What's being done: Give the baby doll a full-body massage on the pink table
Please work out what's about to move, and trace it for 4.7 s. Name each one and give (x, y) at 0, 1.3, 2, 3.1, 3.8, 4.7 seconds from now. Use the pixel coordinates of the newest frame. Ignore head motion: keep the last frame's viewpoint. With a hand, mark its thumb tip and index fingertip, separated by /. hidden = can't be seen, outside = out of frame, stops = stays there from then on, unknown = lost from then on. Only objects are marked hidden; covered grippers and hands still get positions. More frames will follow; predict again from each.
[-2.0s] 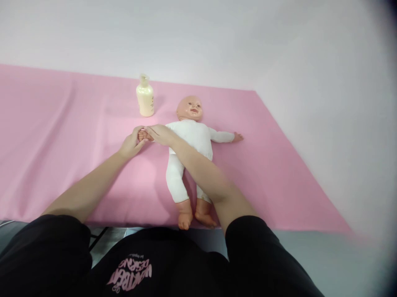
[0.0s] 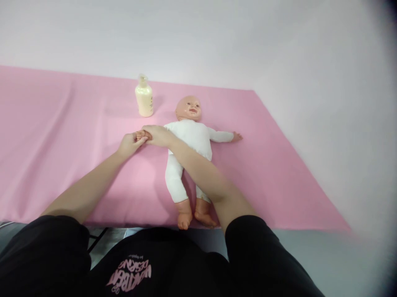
left hand: (146, 137)/(144, 142) (147, 141)/(142, 142) (145, 139)/(143, 141) (141, 133)/(141, 140) (143, 135)/(141, 140) (133, 128)/(133, 128)
right hand: (143, 141)/(142, 136) (145, 140)/(144, 138) (145, 139)/(141, 134) (141, 139)/(141, 134) (140, 131)/(143, 137) (172, 144)/(160, 146)

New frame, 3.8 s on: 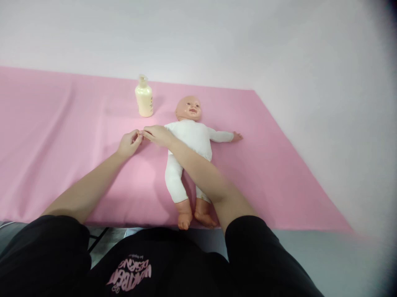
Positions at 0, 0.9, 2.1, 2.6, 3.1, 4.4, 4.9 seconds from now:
left hand: (143, 135)/(141, 140) (133, 128)/(133, 128) (177, 194)/(190, 185) (177, 195)/(194, 190) (178, 192)/(190, 190) (181, 188)/(195, 190) (180, 183)/(194, 195)
right hand: (140, 131)/(143, 138) (172, 144)/(160, 146) (190, 210)/(175, 185) unknown

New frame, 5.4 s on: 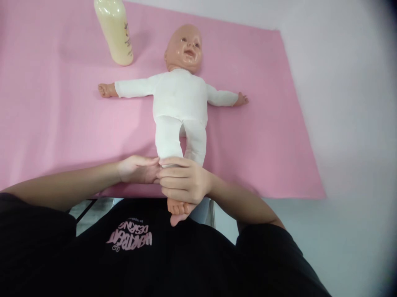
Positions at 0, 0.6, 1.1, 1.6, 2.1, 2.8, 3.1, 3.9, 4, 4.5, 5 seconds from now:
left hand: (162, 160)/(180, 172) (159, 188)/(180, 172) (157, 188)/(174, 174) (155, 193)/(179, 175) (152, 187)/(172, 176) (157, 169)/(166, 177) (156, 166)/(165, 177) (157, 168)/(161, 176) (157, 168)/(160, 177) (160, 156)/(172, 165) (158, 145)/(169, 154)
right hand: (161, 213)/(165, 193) (164, 223)/(160, 196) (155, 211)/(149, 202) (160, 216)/(151, 199) (153, 210)/(151, 191) (152, 204)/(155, 203) (151, 212)/(150, 204) (149, 201)/(148, 200) (149, 202)/(151, 202) (153, 217)/(155, 200) (172, 158)/(182, 159)

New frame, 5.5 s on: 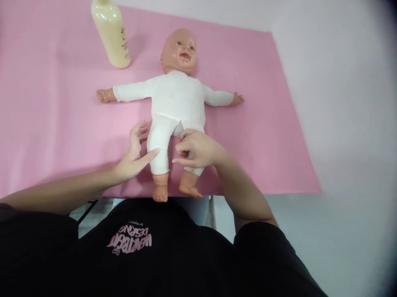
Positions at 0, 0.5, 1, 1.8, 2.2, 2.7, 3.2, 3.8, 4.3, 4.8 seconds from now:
left hand: (158, 153)/(153, 125) (168, 200)/(175, 190) (166, 189)/(173, 181) (166, 181)/(171, 178) (165, 185)/(171, 180) (164, 183)/(169, 183) (162, 176)/(162, 182) (162, 160)/(165, 166) (158, 51)/(159, 46) (159, 29)/(170, 37)
right hand: (170, 162)/(187, 159) (173, 142)/(183, 150) (163, 194)/(159, 181) (170, 194)/(155, 165) (156, 188)/(154, 174) (165, 190)/(162, 182) (169, 190)/(175, 191) (164, 200)/(162, 199) (205, 102)/(204, 105) (194, 101)/(192, 97)

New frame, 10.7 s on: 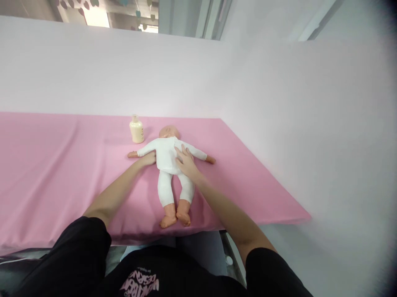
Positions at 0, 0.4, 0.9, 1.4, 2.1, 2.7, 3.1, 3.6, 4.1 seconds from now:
left hand: (163, 159)/(163, 159) (161, 153)/(162, 145) (146, 119)/(139, 111) (174, 154)/(177, 148) (172, 156)/(175, 149) (174, 166)/(180, 164) (175, 164)/(180, 159) (173, 160)/(176, 150) (174, 160)/(178, 152)
right hand: (176, 159)/(174, 148) (170, 162)/(168, 153) (170, 162)/(168, 153) (171, 151)/(167, 142) (174, 154)/(177, 146) (167, 158)/(160, 153) (178, 152)/(179, 144) (169, 169)/(168, 154) (171, 152)/(171, 143)

